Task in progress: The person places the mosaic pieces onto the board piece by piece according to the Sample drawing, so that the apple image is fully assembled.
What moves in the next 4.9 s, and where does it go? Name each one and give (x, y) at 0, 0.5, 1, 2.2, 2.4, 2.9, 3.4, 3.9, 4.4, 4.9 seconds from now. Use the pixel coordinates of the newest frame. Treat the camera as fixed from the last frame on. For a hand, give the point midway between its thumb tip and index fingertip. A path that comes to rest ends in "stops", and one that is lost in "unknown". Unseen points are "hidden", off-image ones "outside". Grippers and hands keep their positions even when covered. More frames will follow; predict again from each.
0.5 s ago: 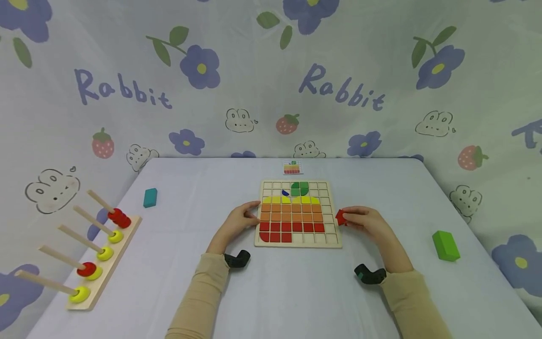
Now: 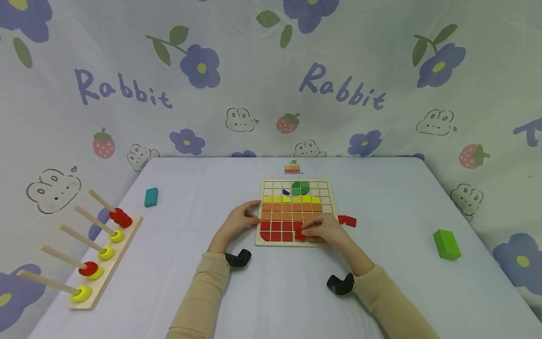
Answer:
red square mosaic tile: (351, 221) (351, 221) hidden (336, 215) (319, 224) (310, 236) stops
red rounded-corner mosaic tile: (342, 219) (342, 219) (342, 219) (342, 219) (342, 219) (342, 219) (342, 219) (342, 218) (335, 216) (319, 235)
right hand: (298, 233) (295, 237) (336, 216) (336, 215) (318, 223) (308, 236) (322, 223) (339, 220) (332, 215) (318, 235)

